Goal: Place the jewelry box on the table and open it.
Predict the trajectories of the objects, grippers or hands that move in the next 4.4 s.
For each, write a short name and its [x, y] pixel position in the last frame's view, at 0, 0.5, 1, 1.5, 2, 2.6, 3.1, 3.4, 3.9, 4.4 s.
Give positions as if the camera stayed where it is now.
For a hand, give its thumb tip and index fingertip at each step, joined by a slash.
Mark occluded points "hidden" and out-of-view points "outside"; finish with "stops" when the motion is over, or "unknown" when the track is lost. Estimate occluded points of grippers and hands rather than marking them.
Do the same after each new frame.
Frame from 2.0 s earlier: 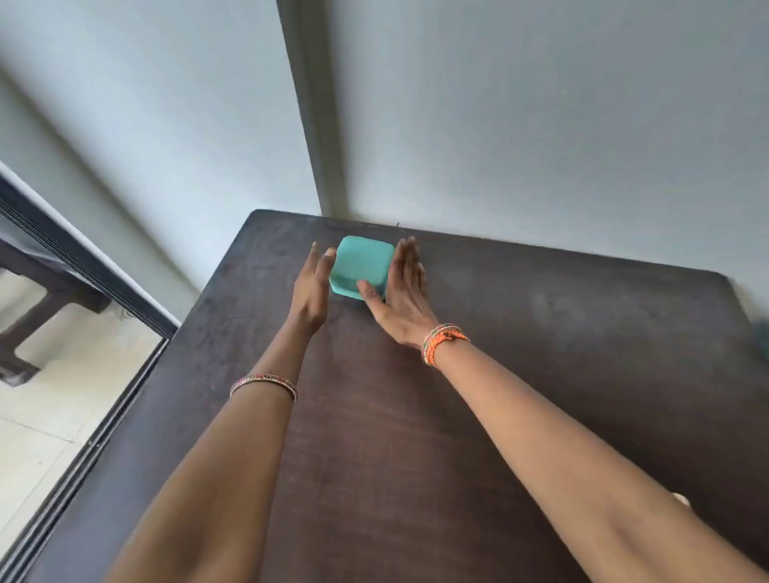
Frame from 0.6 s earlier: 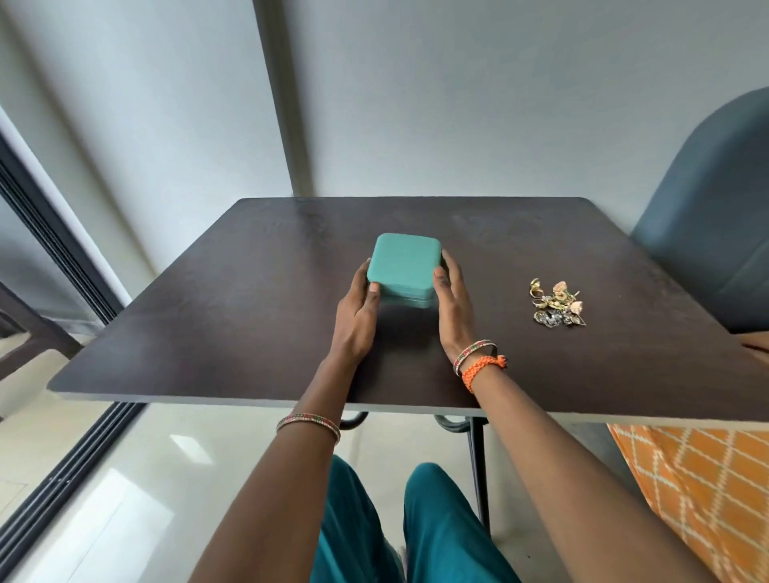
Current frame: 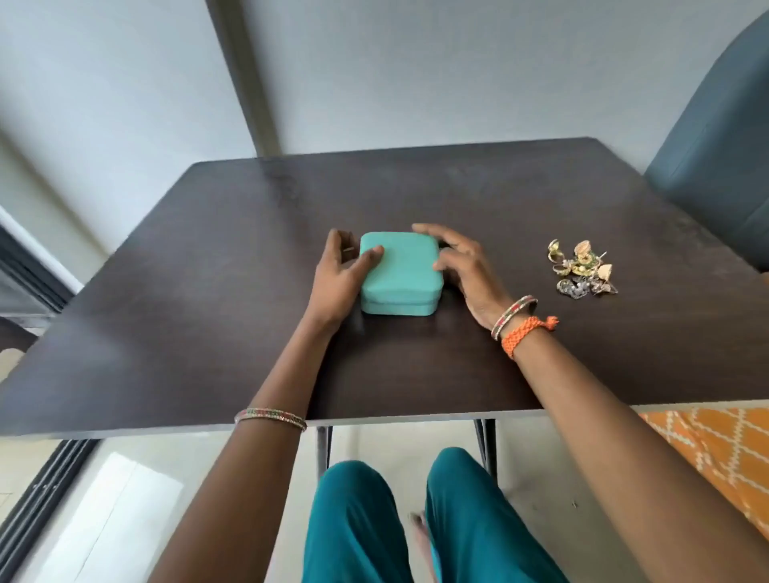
left hand: [381, 250]/[360, 255] [368, 249]/[380, 240] [374, 250]/[381, 244] [373, 252]/[379, 248] [373, 252]/[377, 248] [368, 253]/[377, 246] [345, 244]/[360, 252] [391, 311]/[363, 313] [342, 290]/[338, 299] [359, 258]/[361, 262]
right hand: [434, 264]/[416, 229] [447, 260]/[406, 240] [436, 242]/[422, 250] [438, 240]/[424, 243] [463, 265]/[449, 264] [421, 310]/[410, 301] [414, 265]/[399, 262] [409, 277]/[398, 268] [407, 284]/[399, 267] [407, 283]/[399, 269]

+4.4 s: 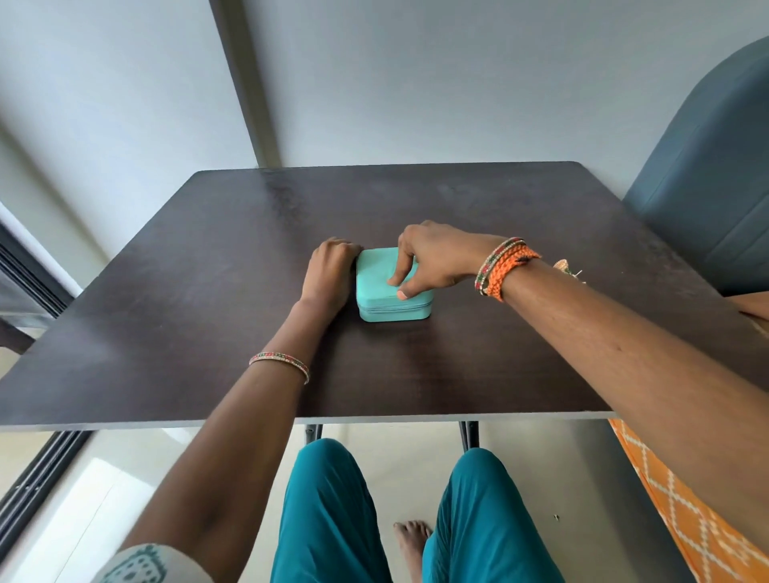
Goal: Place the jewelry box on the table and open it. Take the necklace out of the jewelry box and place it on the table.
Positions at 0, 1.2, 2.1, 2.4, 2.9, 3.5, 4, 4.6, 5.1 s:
turquoise jewelry box: [392, 284] [391, 269] [396, 271] [393, 263] [391, 263] [378, 278] stops
silver necklace with oval pendant: hidden [378, 279] [378, 279] [378, 279] [372, 279] [363, 283] [358, 258] [368, 198] [476, 216]
left hand: [353, 269]/[355, 272] [391, 309]/[362, 261] [390, 309]/[362, 260] [390, 310]/[359, 267] [392, 308]/[369, 284] [385, 324]/[356, 293] [354, 276]/[340, 255] [345, 83]/[349, 93] outside/[324, 30]
right hand: [396, 293]/[389, 279] [419, 222]/[412, 220] [423, 237]/[403, 231] [410, 214]/[396, 190] [375, 278]/[373, 270] [362, 276]/[360, 276] [355, 220]/[351, 225] [358, 88]/[342, 89] [403, 51]/[388, 70]

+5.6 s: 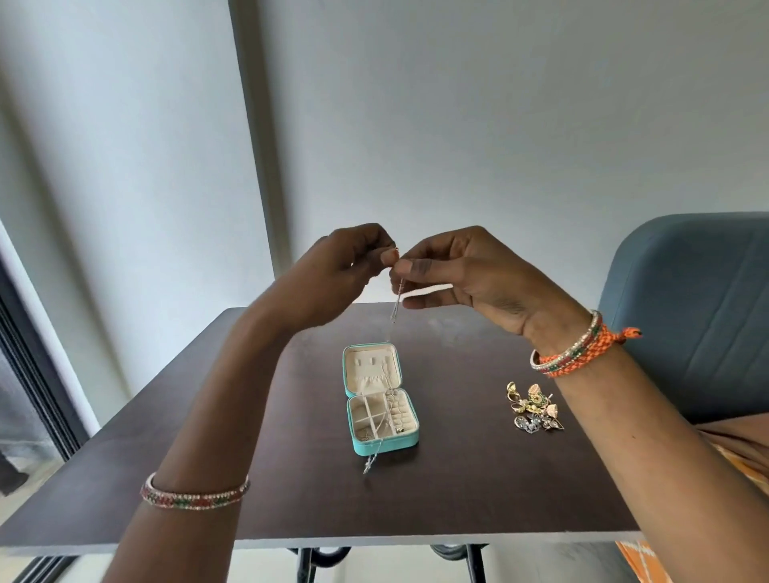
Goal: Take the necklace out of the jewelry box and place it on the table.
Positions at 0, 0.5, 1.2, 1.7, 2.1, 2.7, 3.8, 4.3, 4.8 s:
silver necklace with oval pendant: [389, 349] [406, 398] [432, 364] [443, 347] [468, 356] [465, 380] [458, 396] stops
left hand: [398, 245]/[389, 266] [383, 272]/[382, 293] [432, 418]/[445, 446] [390, 436]/[407, 455] [459, 446]/[461, 503] [482, 451]/[466, 465] [474, 470]/[478, 454] [479, 476]/[490, 454] [453, 454]/[466, 423]
right hand: [398, 269]/[393, 276] [387, 287]/[384, 298] [434, 250]/[425, 257] [480, 253]/[474, 256] [473, 255]/[467, 257] [454, 312]/[457, 308] [446, 344]/[446, 341] [443, 344]/[442, 343] [471, 343]/[457, 343]

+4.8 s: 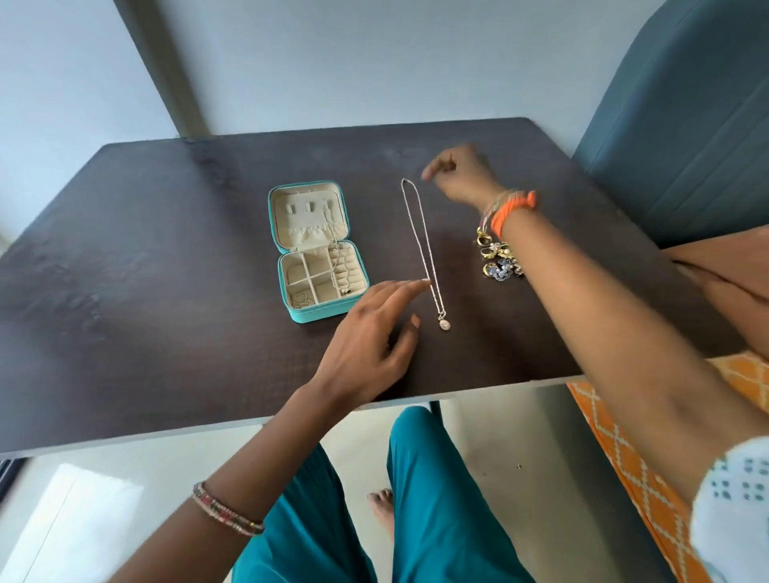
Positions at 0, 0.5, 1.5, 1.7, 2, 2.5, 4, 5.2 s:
turquoise jewelry box: [317, 252] [317, 252] [317, 252] [317, 252] [317, 252] [317, 252] [273, 271] [283, 276]
plain thin silver chain: [302, 299] hidden hidden hidden hidden hidden [261, 311] [275, 201]
left hand: [411, 318]/[428, 281] [399, 246]/[424, 222] [408, 184]/[404, 186] [411, 185]/[404, 185] [415, 182]/[406, 184] [314, 154]/[311, 134] [246, 295]/[239, 287] [177, 209]/[183, 216]
right hand: [438, 179]/[419, 180] [453, 270]/[424, 260] [455, 315]/[432, 284] [458, 316]/[438, 286] [453, 304]/[436, 289] [363, 253]/[333, 247] [259, 307]/[261, 305] [290, 124]/[298, 131]

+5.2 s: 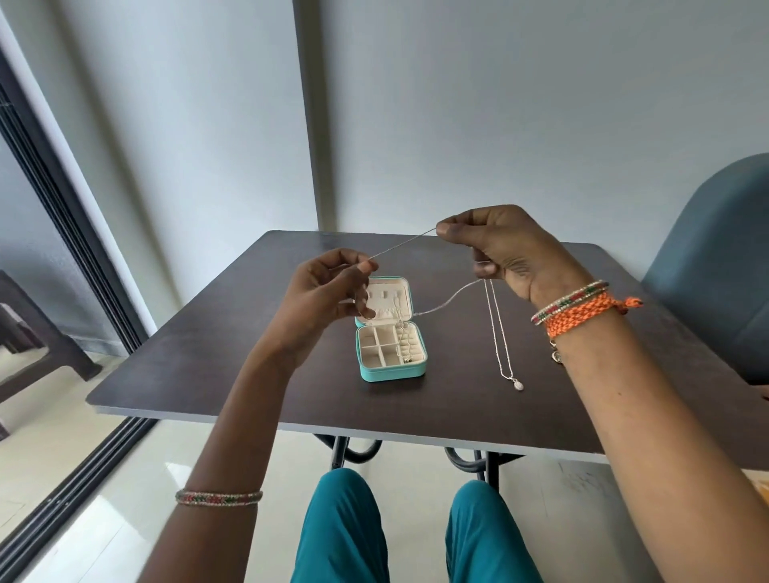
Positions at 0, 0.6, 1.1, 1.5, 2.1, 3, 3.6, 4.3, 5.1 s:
plain thin silver chain: [423, 270] [415, 268] [422, 278] [450, 304] [478, 271] [467, 322] [465, 329] [462, 332] [458, 331]
left hand: [373, 267]/[373, 271] [328, 251]/[360, 249] [345, 252]/[381, 238] [408, 297]/[423, 288] [416, 283]/[423, 286] [452, 299]/[457, 297] [457, 301]/[453, 296] [457, 299]/[450, 296] [447, 251]/[452, 252]
right hand: [438, 231]/[441, 235] [472, 238]/[480, 242] [468, 257]/[476, 257] [458, 250]/[447, 272] [535, 237]/[536, 251] [475, 351]/[461, 351] [459, 368]/[456, 358] [444, 387]/[450, 389] [501, 326]/[489, 319]

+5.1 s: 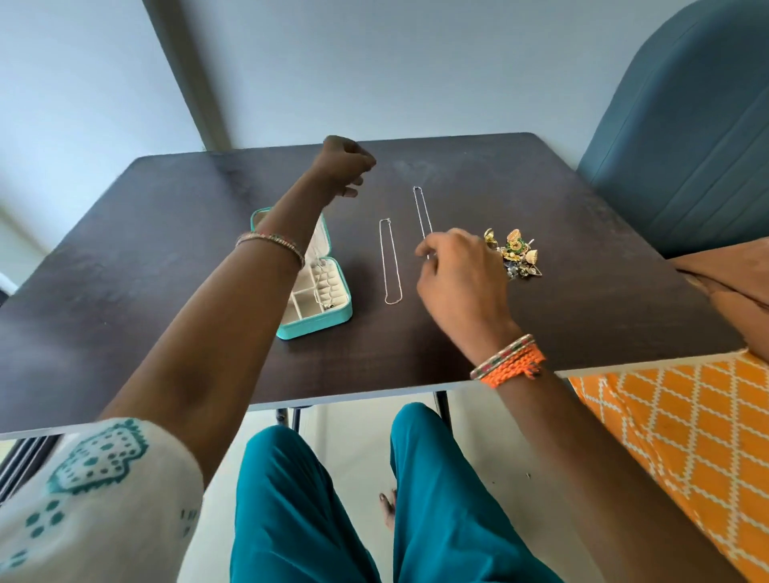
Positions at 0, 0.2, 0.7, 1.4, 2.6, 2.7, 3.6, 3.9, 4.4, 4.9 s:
turquoise jewelry box: [306, 275] [306, 275] [306, 275] [306, 267] [308, 266] [305, 266] [236, 310] stops
silver necklace with small stone pendant: hidden [316, 262] [316, 262] [320, 262] [311, 237] [313, 243] [214, 189] [285, 252] [335, 264] [342, 226]
left hand: [363, 162]/[369, 162] [301, 149]/[311, 146] [279, 249]/[259, 259] [266, 249]/[267, 251] [264, 250]/[269, 265] [262, 250]/[266, 270] [216, 153]/[227, 164] [257, 114]/[255, 123] [303, 188]/[360, 207] [337, 283]/[357, 314]
right hand: [432, 252]/[419, 244] [408, 216]/[389, 216] [321, 222]/[314, 225] [318, 218]/[322, 219] [307, 179]/[310, 183] [307, 175]/[308, 181] [236, 70]/[236, 82] [258, 108]/[264, 144] [284, 149]/[297, 172] [347, 138]/[346, 148]

